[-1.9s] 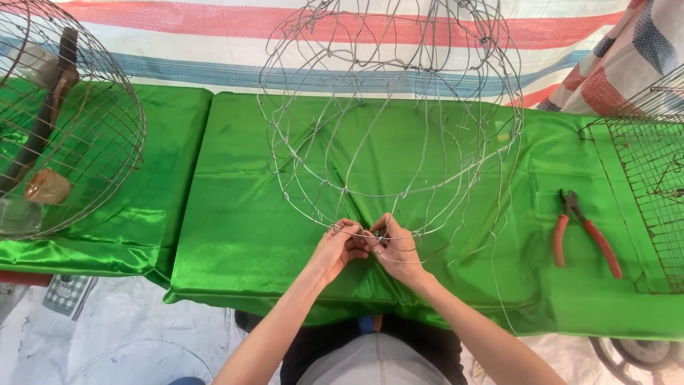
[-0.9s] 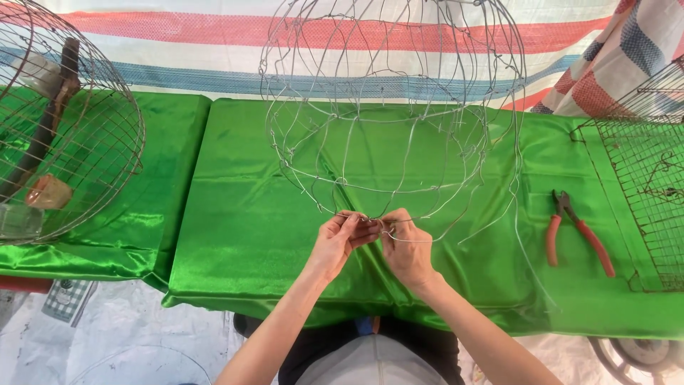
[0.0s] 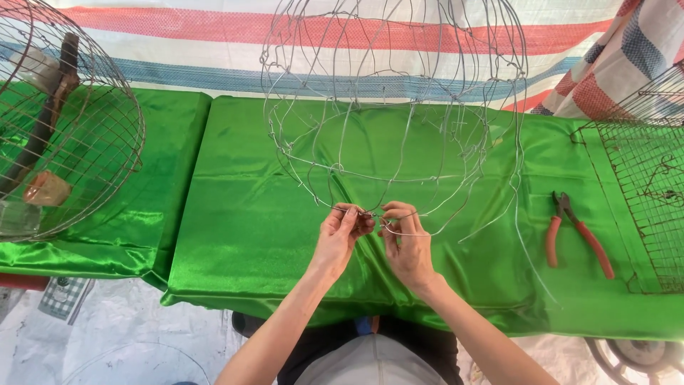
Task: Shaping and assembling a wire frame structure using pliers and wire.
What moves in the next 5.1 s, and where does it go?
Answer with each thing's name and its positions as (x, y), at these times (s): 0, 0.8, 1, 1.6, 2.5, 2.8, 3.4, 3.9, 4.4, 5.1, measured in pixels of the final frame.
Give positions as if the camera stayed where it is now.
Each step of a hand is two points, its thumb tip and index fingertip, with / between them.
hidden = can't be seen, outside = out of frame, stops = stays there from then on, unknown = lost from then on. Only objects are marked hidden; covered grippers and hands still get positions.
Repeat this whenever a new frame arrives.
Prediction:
dome-shaped silver wire frame: (391, 94) (383, 88) (384, 89) (393, 90) (394, 87) (398, 88) (398, 73) (397, 68) (397, 69) (395, 75)
red-handled pliers: (571, 228) (571, 228) (571, 228) (568, 230) (582, 220) (562, 247) (418, 233) (412, 223) (412, 221) (412, 243)
left hand: (354, 209)/(360, 210) (355, 207)/(363, 204) (356, 206)/(364, 204) (356, 205)/(364, 203) (359, 206)/(366, 205) (364, 206)/(372, 204) (365, 192)/(373, 194) (367, 186)/(375, 187) (367, 185)/(375, 187) (367, 193)/(374, 191)
right hand: (385, 224)/(384, 219) (479, 294)/(476, 270) (549, 253)/(555, 241) (537, 239)/(574, 234) (573, 227)/(584, 228) (549, 249)/(548, 250) (411, 239)/(408, 210) (401, 220)/(401, 198) (402, 216)/(403, 201) (400, 249)/(400, 250)

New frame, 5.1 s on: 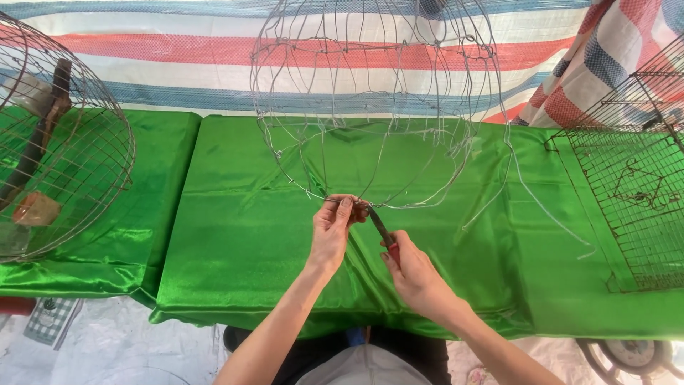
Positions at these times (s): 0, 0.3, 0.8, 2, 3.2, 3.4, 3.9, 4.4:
dome-shaped silver wire frame: (372, 91) (373, 91) (377, 100) (371, 106) stops
red-handled pliers: (392, 247) (395, 256) (403, 268) (567, 239) stops
left hand: (350, 202)/(358, 200) (351, 207)/(358, 204) (350, 214)/(356, 214) (341, 216)/(349, 216) (348, 214)/(354, 215) (352, 219)/(353, 216) (347, 215)/(355, 215) (341, 212)/(351, 214)
right hand: (384, 256)/(385, 256) (389, 259)/(388, 263) (395, 260)/(386, 265) (553, 237)/(565, 225) (370, 220)/(359, 221) (366, 223)/(362, 223) (361, 219)/(362, 230) (363, 219)/(366, 221)

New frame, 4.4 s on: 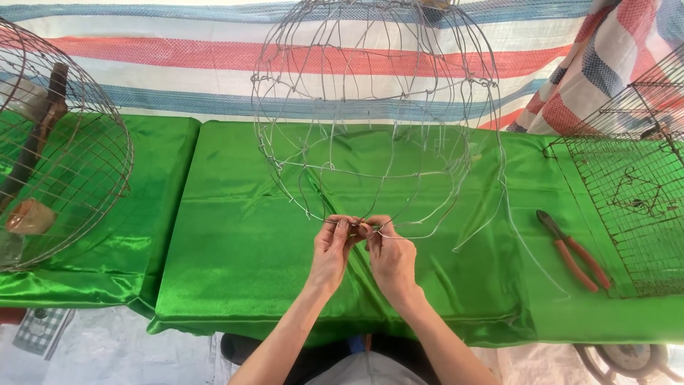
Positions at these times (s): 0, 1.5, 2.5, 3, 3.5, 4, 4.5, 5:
dome-shaped silver wire frame: (374, 112) (375, 113) (373, 115) (376, 113) (376, 111) (373, 112) (376, 128) (378, 129)
left hand: (344, 219)/(354, 221) (364, 231)/(358, 226) (362, 233)/(355, 230) (362, 231)/(355, 227) (358, 226)/(356, 224) (358, 229)/(355, 228) (355, 236)/(349, 234) (358, 243)/(360, 236)
right hand: (366, 226)/(369, 228) (369, 233)/(367, 231) (368, 237)/(367, 233) (369, 233)/(367, 230) (364, 227)/(360, 223) (370, 249)/(372, 225) (366, 244)/(365, 240) (418, 292)/(411, 272)

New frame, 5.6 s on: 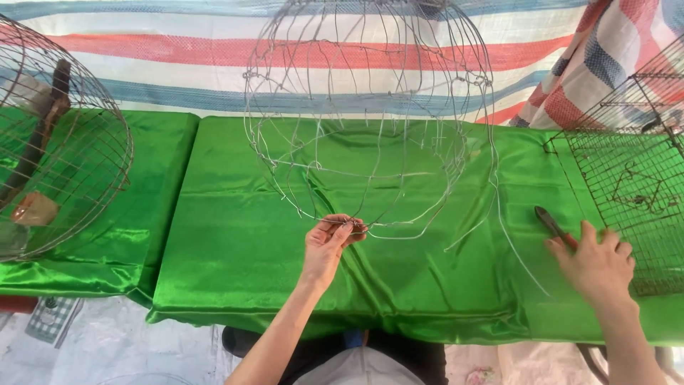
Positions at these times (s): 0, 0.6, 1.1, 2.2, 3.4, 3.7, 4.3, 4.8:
dome-shaped silver wire frame: (367, 109) (368, 112) (369, 102) (375, 100) (375, 92) (376, 92) (376, 96) (377, 109)
red-handled pliers: (568, 242) (566, 244) (578, 239) (413, 260) (411, 251) (412, 252) (413, 262) (409, 269)
left hand: (349, 228)/(351, 222) (353, 230)/(354, 223) (354, 224)/(356, 217) (356, 218)/(371, 214) (355, 206)/(372, 205) (357, 207)/(374, 206) (364, 216)/(379, 214) (363, 224)/(377, 222)
right hand: (549, 240)/(587, 227) (553, 241)/(572, 246) (573, 248)/(579, 255) (409, 265)/(420, 273) (409, 259)/(414, 269) (408, 258)/(414, 269) (407, 261)/(415, 287) (401, 262)/(402, 284)

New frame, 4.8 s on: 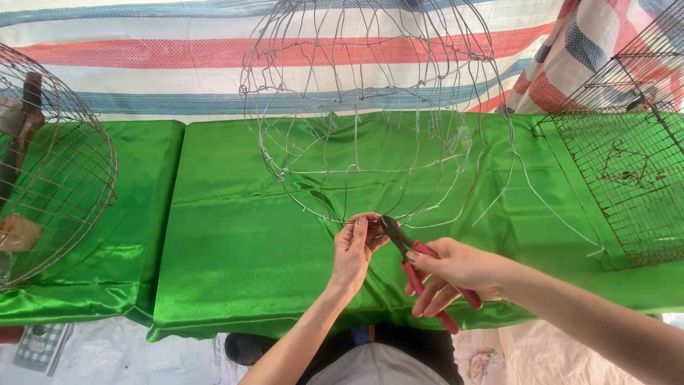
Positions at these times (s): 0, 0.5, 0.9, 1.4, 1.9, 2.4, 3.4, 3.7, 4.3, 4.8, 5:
dome-shaped silver wire frame: (370, 105) (370, 112) (373, 119) (369, 118) (371, 119) (360, 112) (347, 114) (338, 106) (336, 121) (338, 115) (337, 105)
red-handled pliers: (420, 264) (417, 267) (414, 270) (422, 240) (438, 304) (548, 216) (535, 210) stops
left hand: (364, 222)/(378, 218) (360, 223)/(377, 222) (357, 227)/(374, 225) (367, 235)/(384, 236) (355, 231)/(373, 232) (335, 227)/(353, 227) (297, 221)/(313, 222) (278, 210)/(295, 214) (274, 225)/(290, 230) (276, 218)/(289, 218) (281, 213)/(293, 207)
right hand: (408, 257)/(410, 279) (404, 250)/(400, 277) (401, 252)/(396, 277) (412, 234)/(397, 251) (437, 308)/(441, 323) (541, 229)/(546, 207) (469, 176)/(445, 171) (466, 159)/(452, 150) (394, 200)/(376, 191) (371, 205)/(364, 205) (375, 184)/(370, 188)

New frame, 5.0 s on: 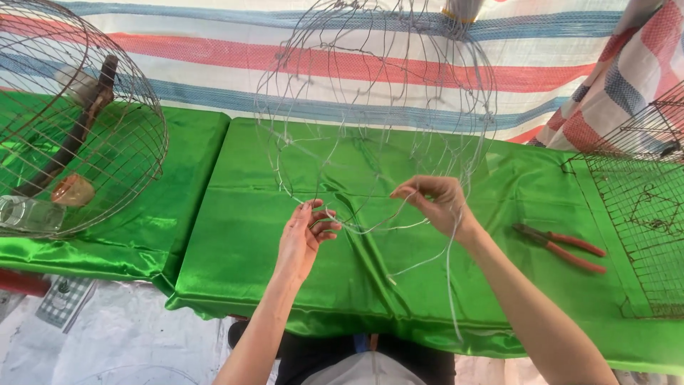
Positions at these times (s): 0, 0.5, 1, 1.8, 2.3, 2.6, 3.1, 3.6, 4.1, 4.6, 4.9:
dome-shaped silver wire frame: (375, 113) (378, 106) (378, 108) (384, 106) (385, 108) (388, 108) (382, 118) (399, 119) (394, 116) (399, 115) (399, 114)
left hand: (307, 206)/(319, 203) (335, 216)/(336, 208) (335, 216)/(337, 205) (345, 214)/(349, 208) (337, 225)/(337, 222) (340, 223)/(339, 202) (350, 226)/(362, 225) (375, 232)/(389, 224) (395, 231)/(404, 226) (399, 228)/(408, 223) (402, 226)/(409, 219)
right hand: (400, 190)/(395, 194) (403, 170)/(398, 179) (403, 172)/(398, 182) (417, 170)/(412, 180) (425, 179)/(421, 188) (432, 177)/(428, 188) (432, 181)/(427, 185) (486, 217)/(483, 179) (560, 262)/(552, 236) (557, 250)/(552, 245) (567, 259)/(557, 261)

